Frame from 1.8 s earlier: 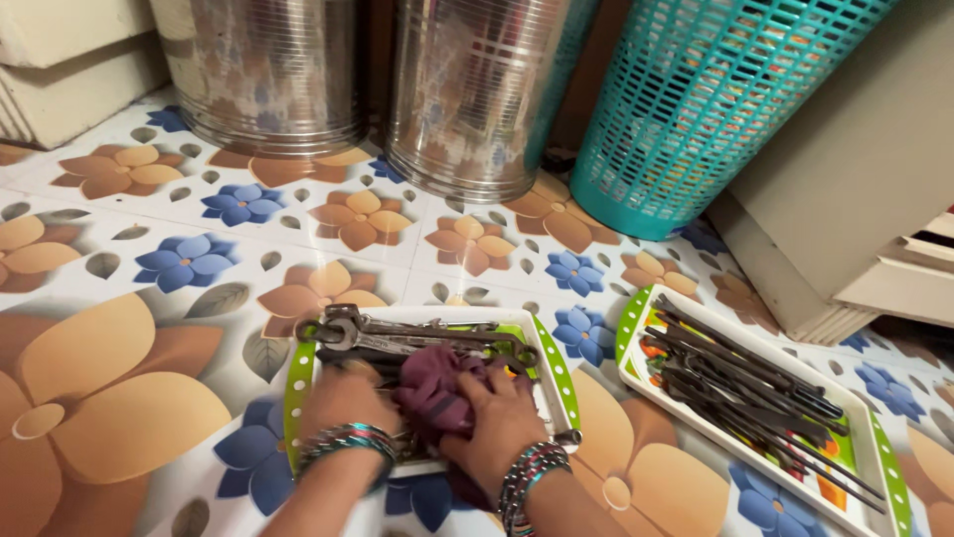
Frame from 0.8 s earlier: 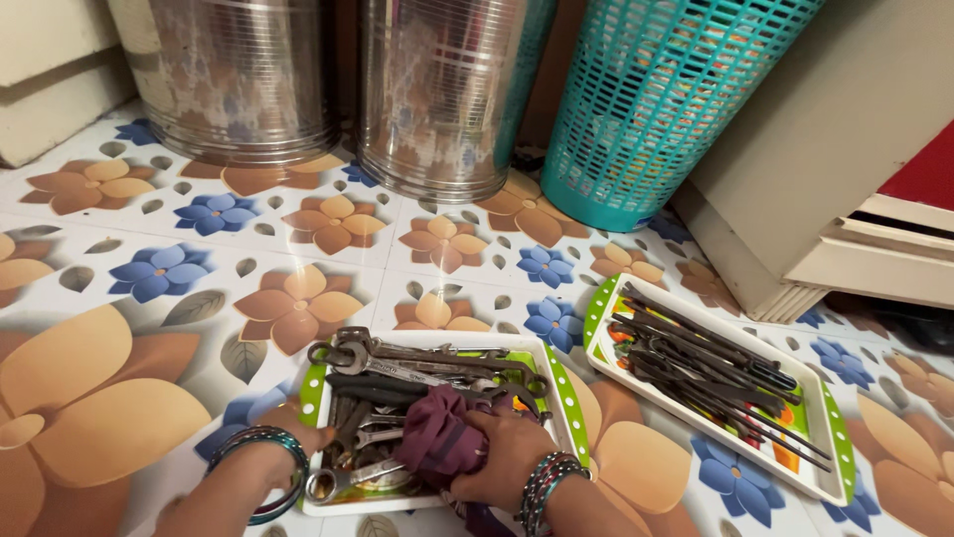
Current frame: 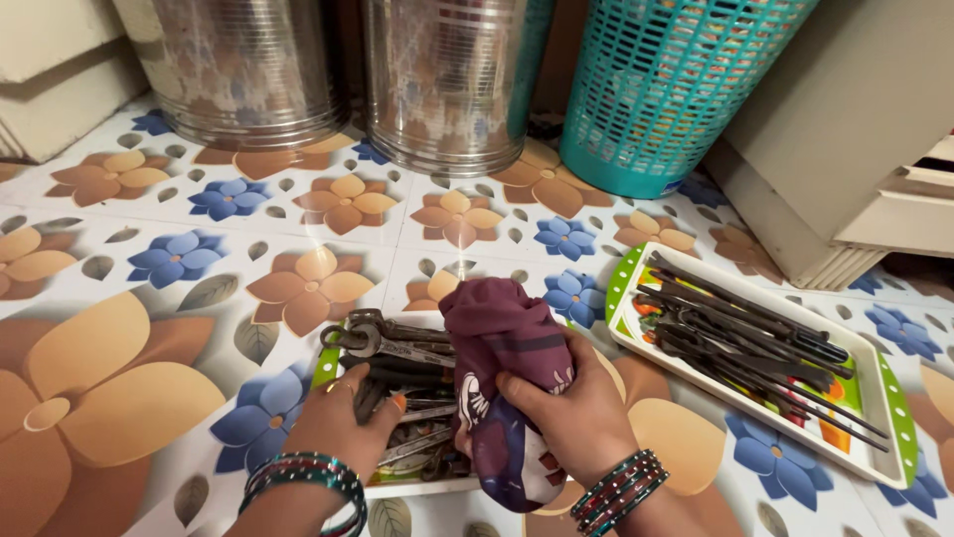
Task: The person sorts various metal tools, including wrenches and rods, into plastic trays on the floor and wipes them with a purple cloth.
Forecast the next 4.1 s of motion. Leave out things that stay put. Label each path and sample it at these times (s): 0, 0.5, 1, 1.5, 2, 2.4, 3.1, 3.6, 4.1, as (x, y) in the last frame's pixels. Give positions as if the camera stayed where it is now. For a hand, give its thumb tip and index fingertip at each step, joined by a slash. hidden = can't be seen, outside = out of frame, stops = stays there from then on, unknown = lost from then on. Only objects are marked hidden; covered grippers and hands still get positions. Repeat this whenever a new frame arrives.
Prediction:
purple cloth: (504, 365) (509, 333) (497, 317) (423, 362) (426, 359) (447, 391) (597, 450) (670, 392) (647, 365)
white tray with green dotted handles: (440, 406) (457, 397) stops
left hand: (404, 397)/(361, 363) (430, 366)/(399, 325) (443, 370)/(396, 315) (386, 315)/(421, 318) (381, 313)/(431, 318) (403, 317)/(420, 337) (396, 326)/(388, 328) (451, 378)/(418, 389) (398, 373)/(377, 367)
right hand: (500, 375)/(541, 336) (507, 350)/(547, 296) (500, 355)/(542, 289) (413, 406)/(448, 341) (394, 427)/(463, 298) (442, 388)/(455, 359) (598, 396)/(601, 381) (681, 339)/(659, 324) (649, 337)/(654, 329)

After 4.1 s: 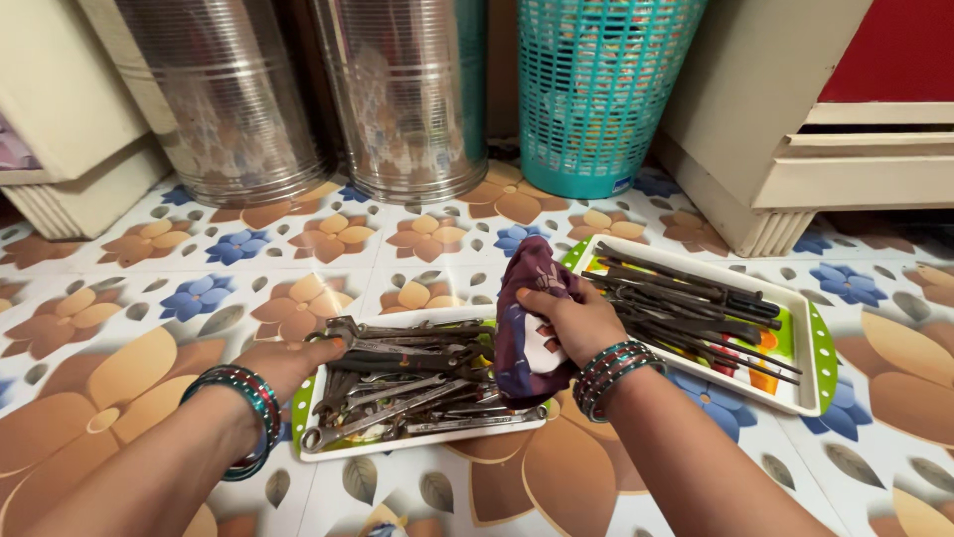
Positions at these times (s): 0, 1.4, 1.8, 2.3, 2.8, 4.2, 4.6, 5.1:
purple cloth: (532, 321) (513, 359) (506, 364) (506, 368) (492, 368) (496, 357) (504, 350) (508, 341)
bunch of large wrenches: (405, 348) (423, 337) (422, 347) (424, 354) (423, 362) (424, 359) (412, 365) (397, 353)
left hand: (339, 344)/(331, 346) (414, 414)/(429, 314) (414, 403)/(406, 328) (412, 397)/(414, 332) (405, 408)/(428, 325) (407, 396)/(402, 357) (405, 389)/(393, 361) (397, 375)/(381, 344)
right hand: (524, 296)/(542, 294) (477, 340)/(503, 310) (469, 347)/(496, 315) (467, 346)/(495, 316) (456, 351)/(478, 312) (462, 333)/(490, 303) (473, 313)/(502, 286) (483, 303)/(503, 296)

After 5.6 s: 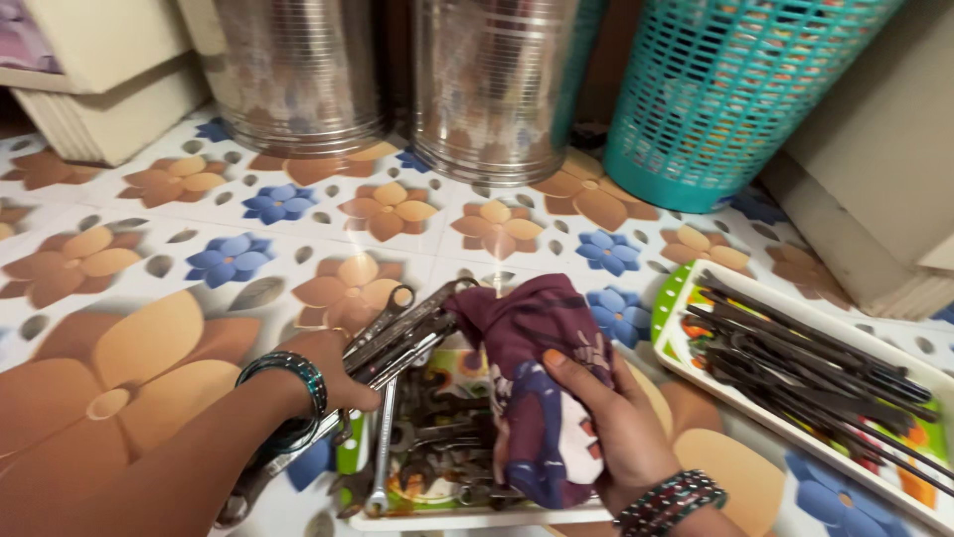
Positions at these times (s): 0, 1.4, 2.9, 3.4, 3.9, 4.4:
purple cloth: (540, 380) (484, 335) (488, 301) stops
bunch of large wrenches: (358, 365) (232, 397) (250, 419) stops
bunch of silver spanners: (455, 455) (455, 455) (455, 455) (487, 450) (492, 433) (490, 437)
left hand: (371, 407)/(342, 374) (340, 407)/(289, 328) (453, 423)/(442, 357) (454, 507)/(464, 385) (462, 468)/(457, 376) (400, 374)/(370, 359)
right hand: (553, 359)/(562, 350) (456, 303)/(467, 296) (519, 410)/(514, 381) (526, 498)/(519, 409) (518, 478)/(511, 394) (588, 477)/(576, 441)

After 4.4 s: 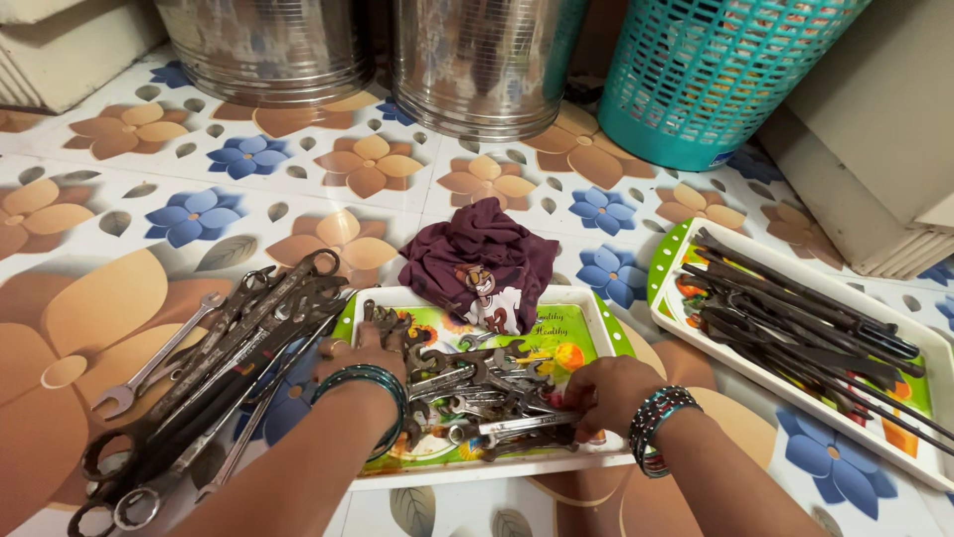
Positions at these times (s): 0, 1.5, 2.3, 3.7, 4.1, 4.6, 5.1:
bunch of silver spanners: (492, 400) (471, 400) (488, 374) (240, 330) (240, 324) (223, 304) (223, 304)
dark open-ended spanner: (440, 361) (420, 361) (368, 285) hidden hidden hidden hidden
left hand: (393, 338)/(360, 322) (366, 390)/(368, 378) (350, 318)/(329, 335) (187, 361)/(186, 347) (186, 339)/(176, 329) (225, 310)/(211, 304) (321, 354)/(326, 324)
right hand: (587, 441)/(575, 406) (505, 449)/(497, 371) (523, 417)/(517, 382) (223, 364)/(252, 380) (263, 387)/(263, 376) (315, 357)/(306, 337) (458, 366)/(453, 355)

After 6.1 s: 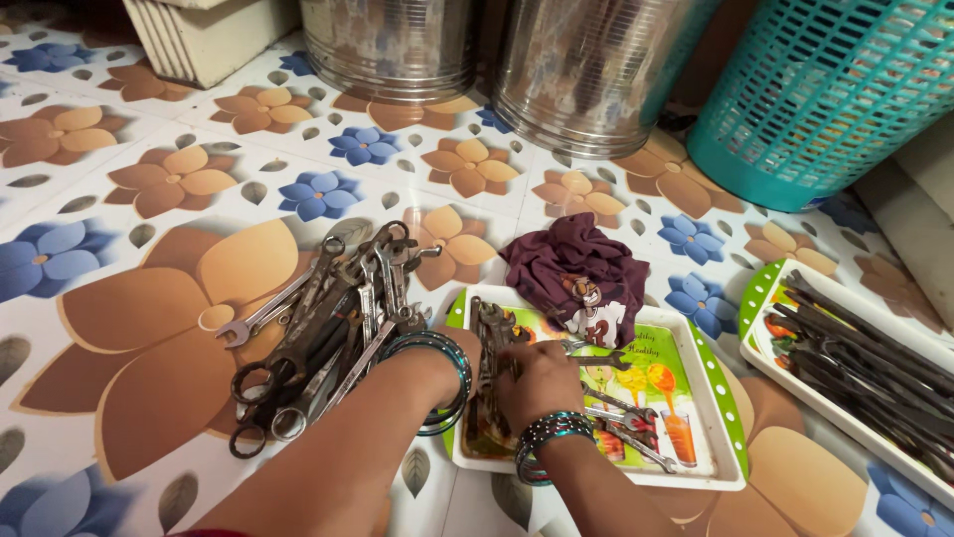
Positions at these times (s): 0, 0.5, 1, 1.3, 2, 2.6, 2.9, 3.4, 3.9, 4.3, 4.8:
bunch of dark rusty spanners: (492, 358) (496, 350) (500, 353) (518, 350) (512, 375) (507, 379) (506, 380) (504, 356) (373, 289) (368, 298) (368, 298)
left hand: (455, 381)/(458, 372) (457, 386)/(463, 375) (459, 389)/(466, 375) (454, 379)/(462, 364) (386, 294)/(395, 273) (359, 284)/(365, 267) (360, 293)/(366, 278) (365, 301)/(368, 288) (331, 295)/(331, 286) (324, 304)/(324, 295) (407, 305)/(413, 291)
right hand: (502, 375)/(502, 351) (486, 379)/(526, 354) (484, 368)/(523, 360) (510, 364)/(537, 356) (493, 383)/(529, 371) (487, 395)/(526, 378) (488, 400)/(527, 382) (480, 369)/(513, 363) (351, 289)/(362, 300) (371, 308)/(365, 288) (566, 330)/(556, 315)

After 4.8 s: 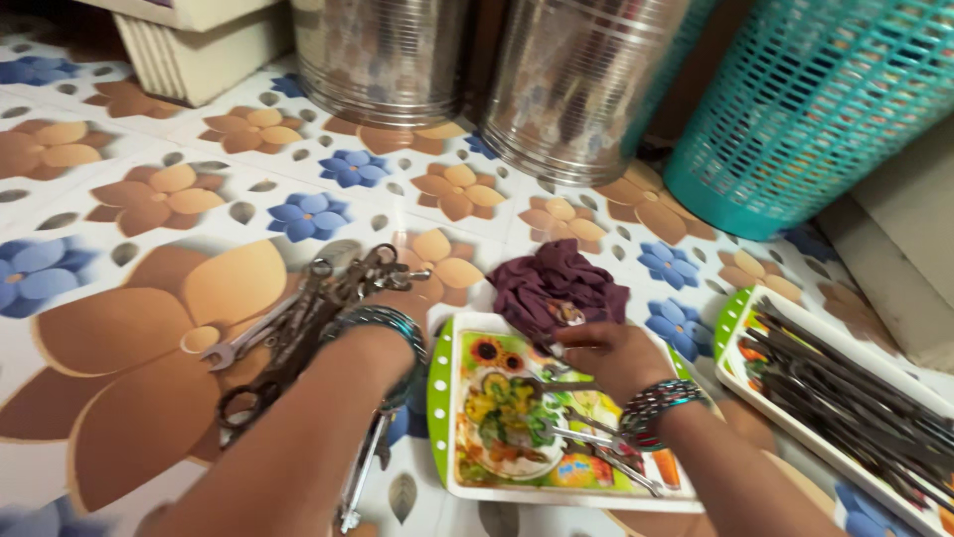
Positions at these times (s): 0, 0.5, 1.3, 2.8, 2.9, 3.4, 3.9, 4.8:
bunch of small spanners: (601, 443) (634, 445) (622, 447) (612, 383) (571, 373) (374, 335) (377, 326) (376, 317)
dark double-ended spanner: (558, 386) (558, 386) (606, 385) (504, 350) hidden hidden hidden hidden
left hand: (416, 330)/(421, 317) (571, 415)/(566, 414) (554, 412)/(567, 400) (490, 371)/(469, 355) (438, 337)/(410, 326) (337, 326)/(306, 290) (318, 316)/(312, 309) (470, 357)/(448, 355)
right hand: (570, 357)/(560, 342) (652, 428)/(643, 414) (645, 489)/(638, 433) (615, 415)/(622, 413) (570, 399)/(589, 400) (368, 343)/(378, 347) (378, 363)/(381, 338) (565, 341)/(579, 291)

